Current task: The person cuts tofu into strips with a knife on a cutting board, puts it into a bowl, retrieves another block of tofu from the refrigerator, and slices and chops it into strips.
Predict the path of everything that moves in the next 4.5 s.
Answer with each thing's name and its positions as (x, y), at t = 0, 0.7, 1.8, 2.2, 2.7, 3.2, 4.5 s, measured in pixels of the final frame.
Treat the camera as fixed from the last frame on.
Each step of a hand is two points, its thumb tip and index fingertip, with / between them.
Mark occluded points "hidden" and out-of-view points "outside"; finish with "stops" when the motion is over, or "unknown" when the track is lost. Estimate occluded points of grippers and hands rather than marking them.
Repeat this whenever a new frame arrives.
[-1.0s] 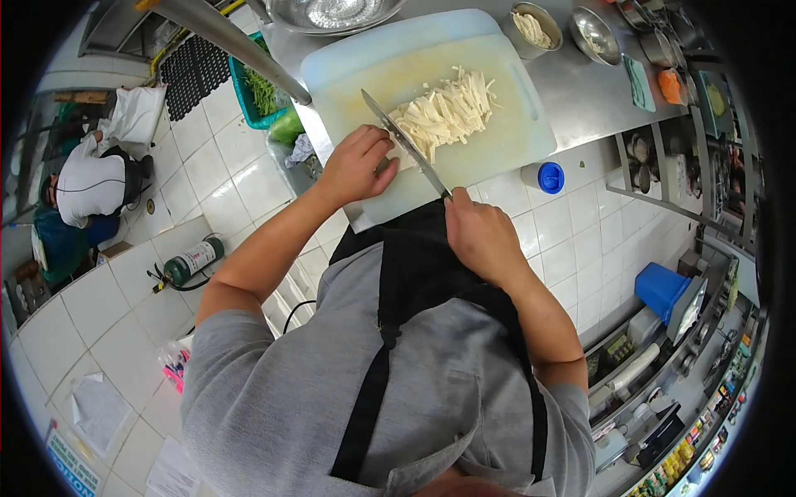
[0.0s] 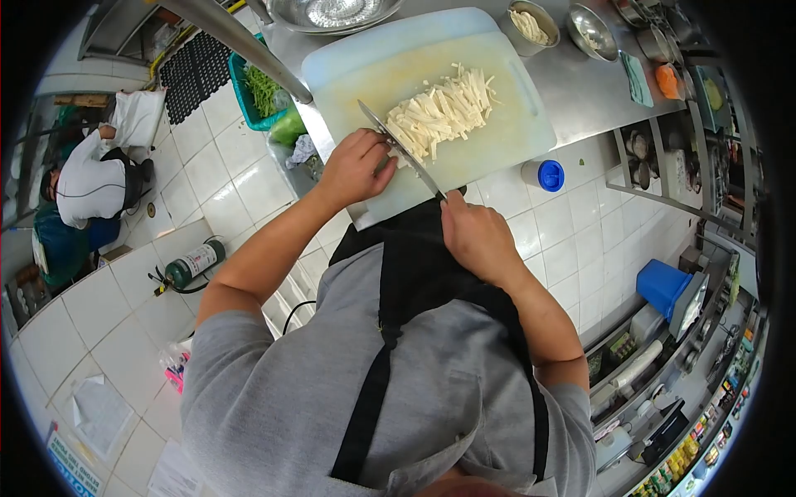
steel cleaver: (407, 155) (406, 159) (475, 172) (489, 179) (545, 143) (525, 128) (580, 93)
pile of tofu strips: (442, 112) (442, 112) (442, 112) (452, 110) (445, 115) (462, 101) (558, 21)
left hand: (391, 156)/(389, 148) (390, 161)/(390, 154) (419, 185)/(453, 149) (413, 124)/(436, 99) (380, 125)/(380, 97) (460, 116)/(441, 84) (576, 33)/(572, 17)
right hand: (447, 206)/(455, 209) (445, 209)/(455, 211) (492, 201)/(502, 192) (514, 216)/(523, 201) (557, 169)/(557, 165) (540, 151)/(539, 158) (584, 96)/(584, 105)

